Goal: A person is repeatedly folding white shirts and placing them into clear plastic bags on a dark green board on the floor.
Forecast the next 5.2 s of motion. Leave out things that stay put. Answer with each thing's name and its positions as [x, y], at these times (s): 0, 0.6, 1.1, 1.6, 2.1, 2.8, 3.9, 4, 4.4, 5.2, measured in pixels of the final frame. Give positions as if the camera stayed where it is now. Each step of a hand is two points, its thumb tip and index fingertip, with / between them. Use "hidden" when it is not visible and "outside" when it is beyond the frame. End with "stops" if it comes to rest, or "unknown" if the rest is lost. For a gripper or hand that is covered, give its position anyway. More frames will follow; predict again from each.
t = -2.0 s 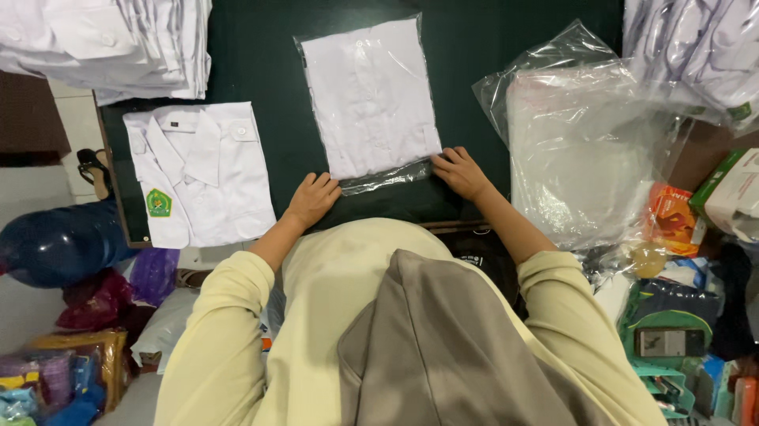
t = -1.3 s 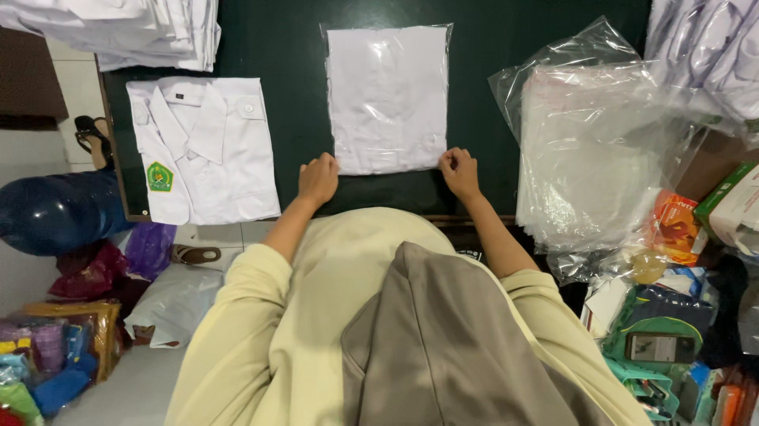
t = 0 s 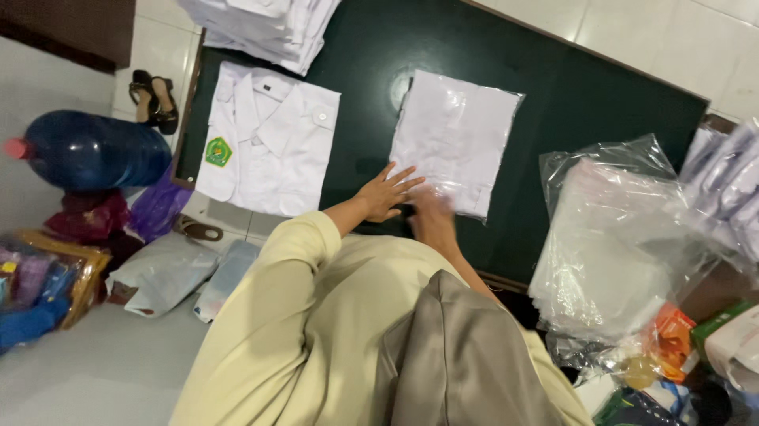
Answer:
white shirt in clear plastic bag: [455, 142] [470, 134] [495, 146] [528, 211] [504, 258] [705, 284] outside outside outside outside
folded white shirt with green badge: [269, 140] [269, 140] [269, 140] [269, 140] [269, 140] [269, 140] [269, 140] [269, 140] [269, 140] [316, 164]
left hand: [402, 220]/[425, 201] [396, 213]/[422, 199] [400, 206]/[420, 200] [438, 232]/[450, 219] [418, 219]/[386, 216] [574, 177]/[564, 176] [465, 214]/[472, 173] [467, 213]/[477, 172] [374, 180]/[377, 155] [278, 215]/[265, 212]
right hand: [418, 221]/[422, 197] [442, 219]/[458, 189] [436, 228]/[454, 197] [479, 236]/[473, 221] [471, 306]/[470, 261] [637, 310]/[646, 307] outside outside outside [359, 198]/[370, 197]

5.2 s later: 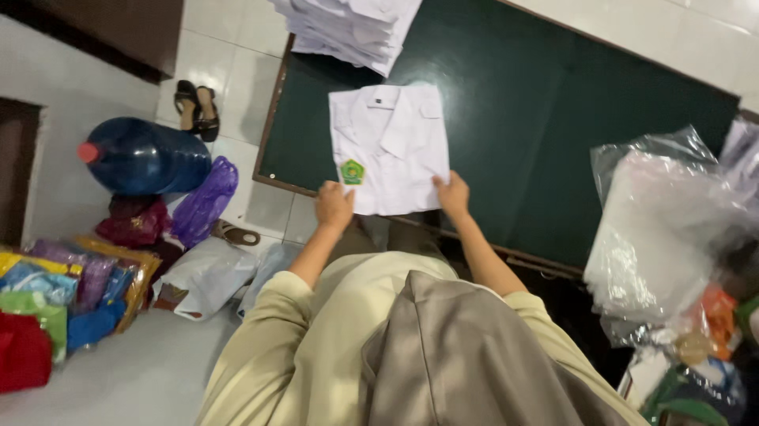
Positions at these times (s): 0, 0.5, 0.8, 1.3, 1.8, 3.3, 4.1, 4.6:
folded white shirt with green badge: [390, 149] [514, 165] [515, 161] [512, 166] [507, 168] [508, 171] [508, 170] [500, 173]
left hand: [356, 199]/[342, 197] [475, 204]/[456, 194] [492, 203]/[467, 187] [470, 195]/[454, 189] [452, 197]/[445, 197] [457, 156]/[451, 155] [478, 123]/[481, 119] [462, 200]/[484, 148]
right hand: [433, 179]/[442, 179] [547, 203]/[551, 210] [548, 200]/[561, 200] [552, 203]/[557, 204] [484, 208]/[478, 189] [471, 212]/[457, 194] stops

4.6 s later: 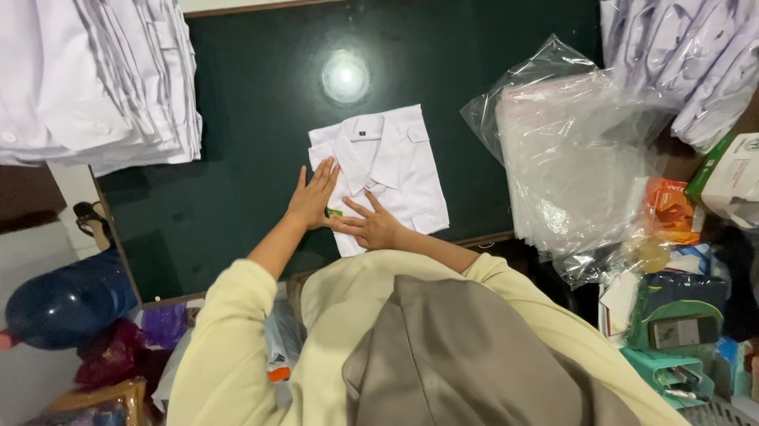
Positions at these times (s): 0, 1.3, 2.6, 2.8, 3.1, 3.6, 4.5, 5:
clear plastic bag: hidden hidden [578, 164] [523, 163] [416, 136] [302, 186] [266, 206] [259, 206]
left hand: [344, 234]/[340, 172] [336, 235]/[329, 166] [349, 226]/[339, 203] [384, 201]/[376, 186] [348, 176]/[346, 161] [265, 242]/[258, 243] [324, 216]/[305, 200] [318, 217]/[298, 203]
right hand: [355, 240]/[330, 230] [399, 188]/[421, 146] [604, 186]/[603, 184] [550, 182]/[554, 180] [445, 185]/[450, 185] [378, 174]/[393, 158] [346, 250]/[344, 239] [349, 253]/[349, 249]

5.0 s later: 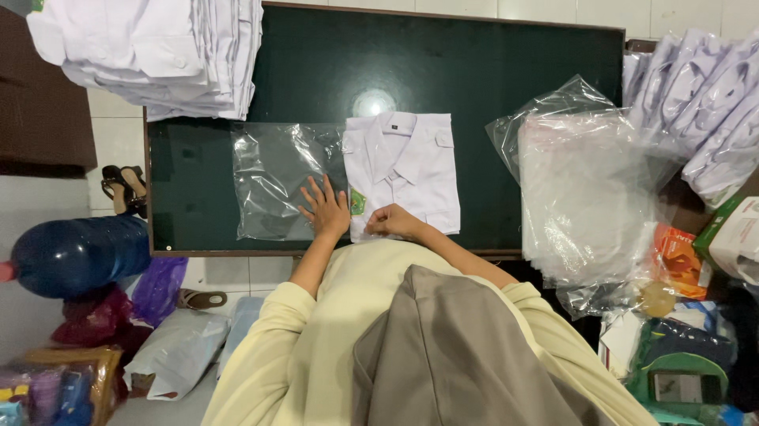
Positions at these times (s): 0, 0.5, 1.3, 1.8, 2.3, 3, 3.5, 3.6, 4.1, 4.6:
folded white shirt with green badge: [402, 175] [402, 175] [397, 177] [432, 187] stops
left hand: [341, 199]/[325, 184] [341, 196]/[323, 181] [316, 200]/[304, 174] [392, 182]/[385, 165] [393, 157]/[379, 155] [397, 158]/[381, 158] [397, 158]/[382, 159] [397, 158]/[383, 159] [392, 149]/[379, 161] [420, 157]/[385, 158]
right hand: [365, 236]/[365, 232] [369, 236]/[372, 235] [416, 180]/[460, 167] [462, 184]/[480, 183] [480, 152]/[489, 162] [482, 155]/[483, 155] [473, 157]/[473, 155] [473, 154]/[472, 152] [499, 160]/[500, 166] [468, 158]/[486, 177]

